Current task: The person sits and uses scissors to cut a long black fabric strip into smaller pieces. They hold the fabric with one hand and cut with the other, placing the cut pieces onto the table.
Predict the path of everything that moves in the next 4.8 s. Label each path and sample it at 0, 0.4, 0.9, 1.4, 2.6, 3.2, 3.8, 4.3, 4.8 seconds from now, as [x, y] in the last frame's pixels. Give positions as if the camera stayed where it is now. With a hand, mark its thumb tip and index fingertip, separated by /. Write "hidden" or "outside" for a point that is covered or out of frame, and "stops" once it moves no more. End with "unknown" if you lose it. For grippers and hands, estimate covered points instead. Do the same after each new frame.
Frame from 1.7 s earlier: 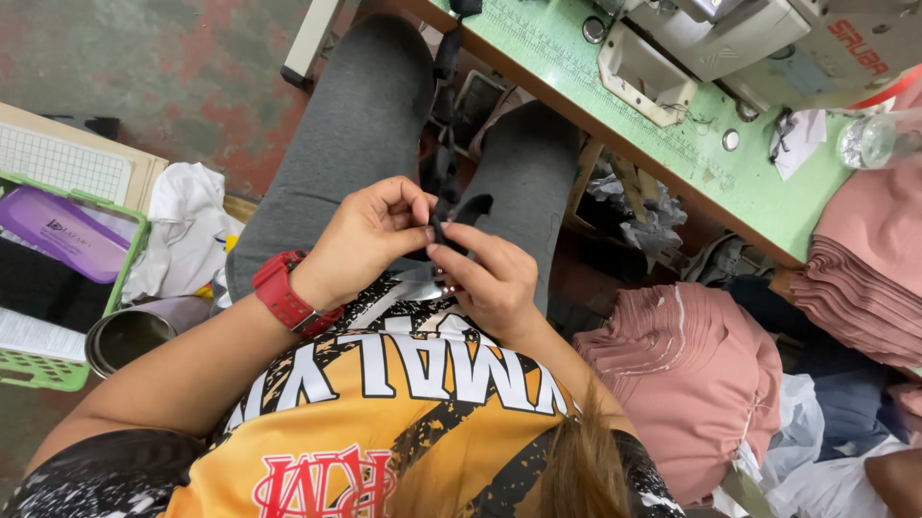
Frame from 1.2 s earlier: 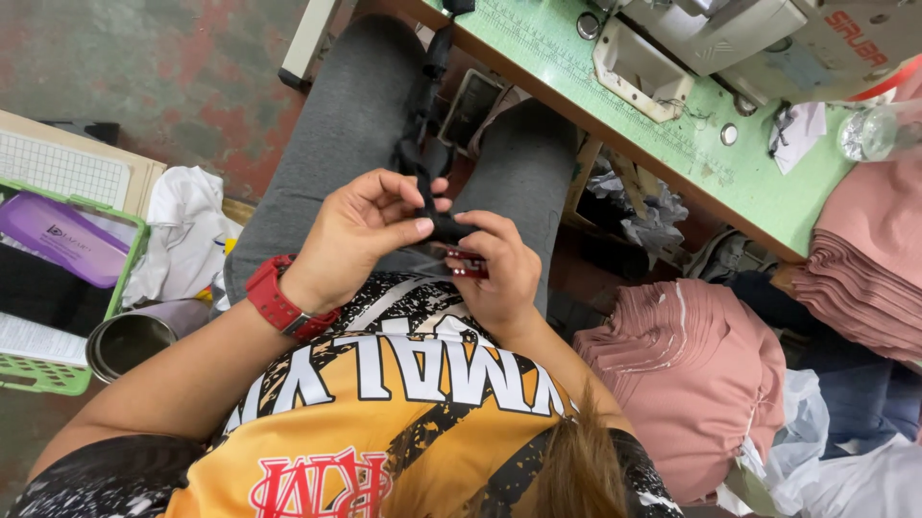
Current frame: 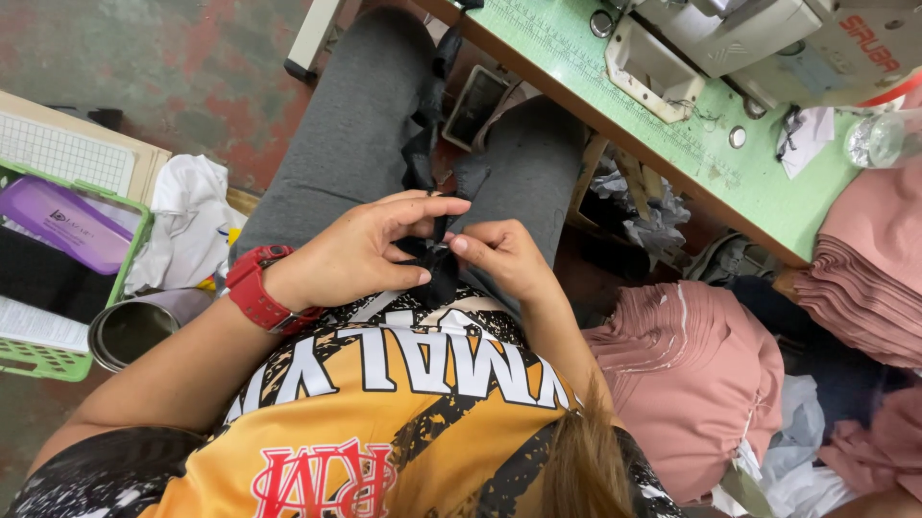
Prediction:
red-handled thread snips: [449, 245] [488, 215] [447, 295] [423, 294] [496, 242] [432, 278] [455, 230] [480, 241] [438, 267]
long black fabric strip: [428, 137] [425, 135] [457, 145] [448, 143] [455, 126] [444, 125] [444, 132] [441, 136] [448, 125]
bunch of black fabric pieces: [432, 269] [436, 266] [427, 243] [397, 258] [409, 248] [410, 250] [423, 264] [425, 260] [421, 237]
left hand: [422, 276]/[454, 206] [423, 278]/[458, 199] [426, 231]/[431, 177] [428, 244]/[437, 196] [419, 248]/[437, 185] [432, 227]/[439, 184] [433, 244]/[451, 192] [430, 249]/[448, 198] [437, 221]/[441, 176]
right hand: [448, 240]/[455, 266] [500, 210]/[482, 227] [429, 274]/[448, 280] [409, 308]/[401, 278] [464, 223]/[470, 215] [428, 259]/[427, 244] [456, 229]/[467, 248] [465, 224]/[463, 208] [431, 255]/[435, 233]

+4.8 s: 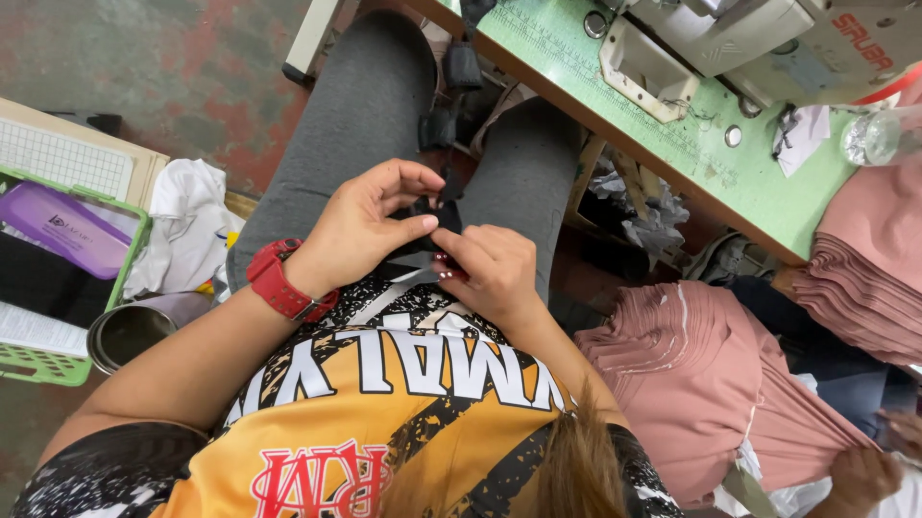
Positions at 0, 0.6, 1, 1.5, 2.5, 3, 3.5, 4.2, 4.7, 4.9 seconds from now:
red-handled thread snips: [435, 268] [448, 218] [491, 190] [464, 209] [460, 238] [456, 261] [462, 216] [532, 178] [528, 202] [505, 228]
long black fabric strip: [444, 127] [453, 117] [460, 120] [470, 113] [482, 124] [483, 130] [480, 125] [506, 134] [514, 141] [507, 129]
bunch of black fabric pieces: [418, 237] [432, 258] [433, 263] [426, 246] [423, 252] [413, 253] [432, 263] [391, 173] outside outside
left hand: [434, 222]/[438, 177] [433, 237]/[452, 187] [431, 241]/[450, 193] [432, 215]/[442, 173] [434, 218]/[454, 182] [433, 232]/[459, 195] [424, 239]/[456, 188] [378, 132]/[416, 80] unknown
right hand: [429, 256]/[432, 234] [465, 224]/[470, 247] [469, 207]/[478, 171] [436, 226]/[444, 221] [443, 250]/[449, 256] [437, 263]/[438, 246] [471, 218]/[478, 241] [498, 189]/[508, 195] [494, 211]/[505, 210] [476, 225]/[491, 216]

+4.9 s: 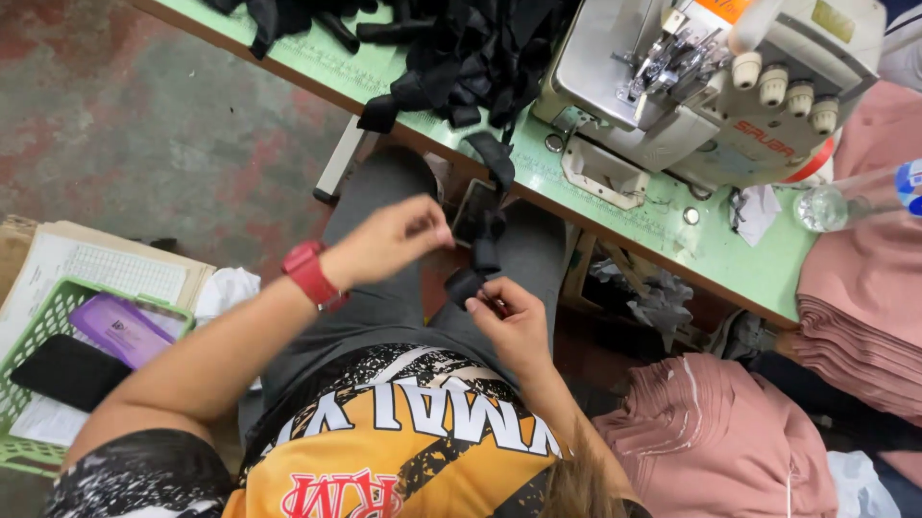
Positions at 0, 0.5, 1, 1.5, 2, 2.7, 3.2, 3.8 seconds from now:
red-handled thread snips: [494, 304] [487, 334] [493, 329] [499, 324] [451, 344] [461, 307] [482, 294] [437, 342]
long black fabric strip: [487, 223] [474, 234] [473, 237] [477, 234] [451, 228] stops
bunch of black fabric pieces: hidden hidden [433, 332] [430, 324] [433, 318] [439, 305] [441, 313] [430, 302]
left hand: [455, 239]/[452, 233] [446, 315]/[465, 279] [441, 322]/[464, 280] [437, 309]/[450, 274] [443, 295]/[446, 276] [437, 317]/[457, 265] [435, 328]/[457, 278] [440, 302]/[438, 266]
right hand: [469, 302]/[481, 294] [463, 331]/[464, 322] [481, 304]/[473, 322] [468, 308]/[476, 296] [451, 339]/[445, 309] [465, 301]/[470, 319] [449, 304]/[462, 271] [432, 337]/[435, 318]

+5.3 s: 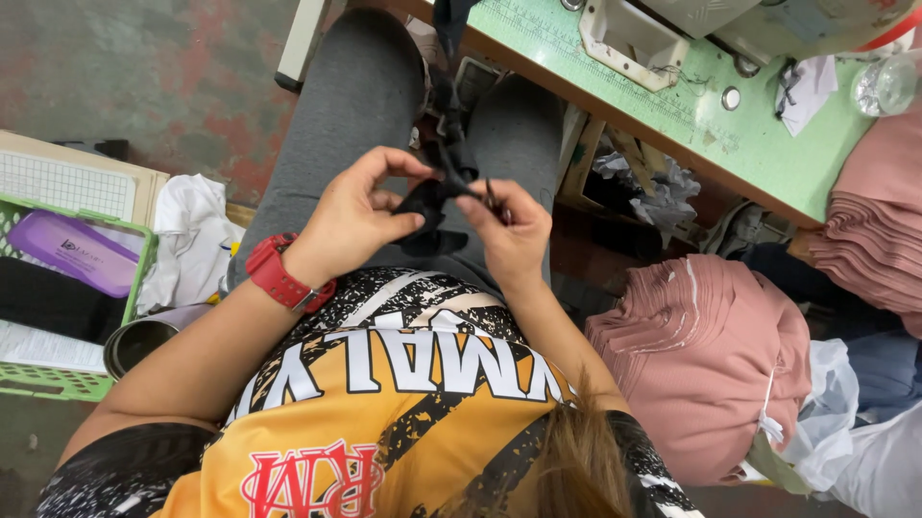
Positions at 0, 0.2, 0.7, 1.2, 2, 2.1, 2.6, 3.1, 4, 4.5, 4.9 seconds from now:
red-handled thread snips: [496, 204] [441, 256] [488, 237] [448, 229] [500, 204] [506, 201] [502, 218] [439, 261] [465, 225] [478, 207] [435, 235]
long black fabric strip: [447, 115] [454, 123] [460, 129] [457, 124] [456, 124] [456, 117] [454, 111] [451, 101] [451, 97] [450, 100] [436, 91]
bunch of black fabric pieces: [425, 223] [383, 223] [423, 235] [426, 242] [427, 243] [430, 243] [405, 224] [400, 238] [417, 244] [403, 232] [404, 224]
left hand: [423, 222]/[427, 166] [423, 207]/[420, 170] [432, 239]/[443, 194] [425, 241]/[445, 187] [424, 251]/[443, 182] [424, 252]/[444, 184] [417, 210]/[422, 167] [424, 212]/[424, 160] [425, 234]/[454, 189] [418, 211]/[428, 162] [422, 196]/[427, 154]
right hand: [456, 200]/[464, 193] [431, 241]/[418, 232] [448, 245]/[450, 222] [457, 227]/[462, 239] [473, 214]/[477, 218] [471, 206]/[484, 183] [465, 202]/[470, 189] [432, 255]/[421, 227] [473, 202]/[471, 224] [450, 200]/[455, 187] [426, 225]/[423, 203]

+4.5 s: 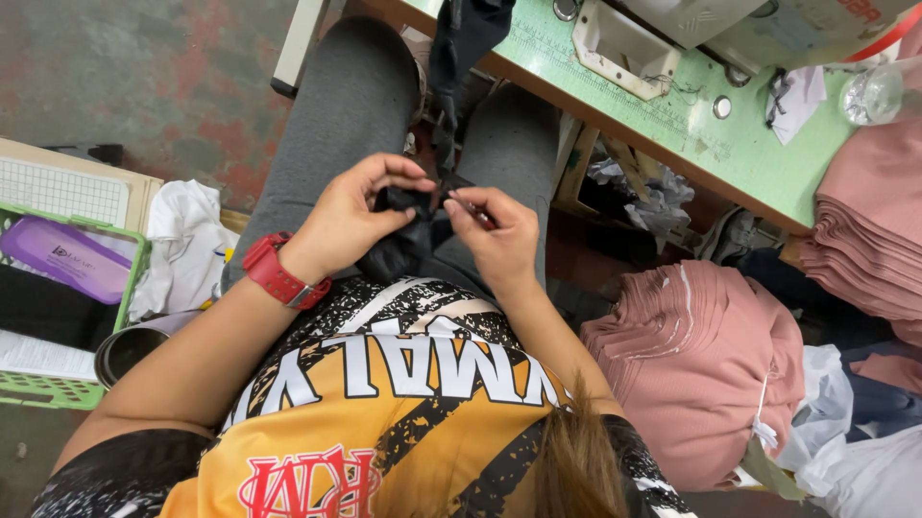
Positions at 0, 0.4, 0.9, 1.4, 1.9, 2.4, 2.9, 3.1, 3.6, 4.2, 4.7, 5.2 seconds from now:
red-handled thread snips: [475, 213] [433, 241] [449, 219] [474, 220] [428, 250] [446, 215] [447, 214] [490, 211] [436, 242] [447, 204] [439, 201] [454, 208]
long black fabric strip: [448, 108] [435, 99] [438, 94] [436, 94] [443, 105] [445, 98] [444, 97] [445, 96] [437, 104] [424, 94] stops
bunch of black fabric pieces: [401, 237] [402, 230] [414, 235] [413, 238] [400, 207] [414, 226] [419, 233] [421, 232] [400, 206] [422, 238] stops
left hand: [416, 217]/[426, 168] [420, 202]/[425, 161] [433, 228]/[443, 168] [432, 239]/[448, 176] [423, 187]/[421, 156] [427, 217]/[438, 162] [433, 229]/[446, 173] [431, 231]/[445, 173] [422, 191]/[422, 151] [427, 214]/[437, 159] [429, 221]/[442, 166] [427, 223]/[440, 167]
right hand: [447, 207]/[452, 194] [424, 231]/[421, 209] [455, 218]/[459, 230] [434, 240]/[461, 176] [431, 234]/[432, 221] [454, 212]/[455, 219] [453, 210]/[457, 223] [448, 225]/[468, 173] [436, 226]/[431, 211] [458, 199]/[466, 218] [445, 199]/[457, 215] [456, 209]/[460, 209]

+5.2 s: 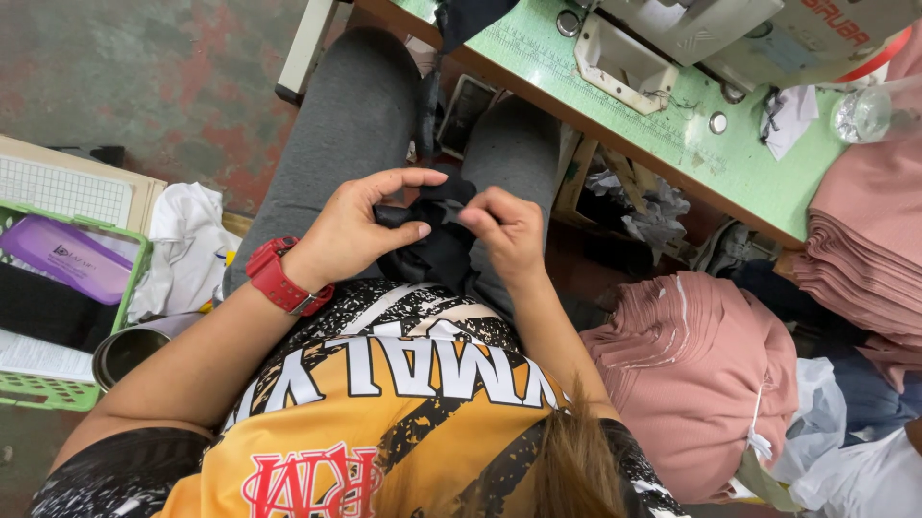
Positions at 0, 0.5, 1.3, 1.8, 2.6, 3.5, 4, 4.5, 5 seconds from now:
red-handled thread snips: [455, 214] [439, 235] [439, 196] [467, 179] [458, 188] [463, 173] [454, 206] [435, 224] hidden
long black fabric strip: [428, 101] [435, 108] [438, 97] [437, 95] [458, 102] [462, 99] [459, 124] [451, 123] [443, 109]
bunch of black fabric pieces: [425, 245] [399, 216] [421, 239] [422, 237] [426, 217] [417, 211] [409, 195] [413, 194] [434, 202]
left hand: [429, 228]/[443, 173] [419, 200]/[420, 159] [424, 216]/[431, 161] [419, 215]/[427, 166] [425, 196]/[432, 145] [421, 193]/[429, 144] [434, 172]/[437, 126] [431, 162]/[440, 135] [433, 184]/[445, 134]
right hand: [457, 215]/[461, 215] [438, 220]/[442, 210] [444, 192]/[456, 217] [439, 183]/[443, 168] [470, 179]/[460, 199] [445, 176]/[455, 161] [440, 205]/[445, 181] [429, 224]/[430, 191] [482, 176]/[478, 184]

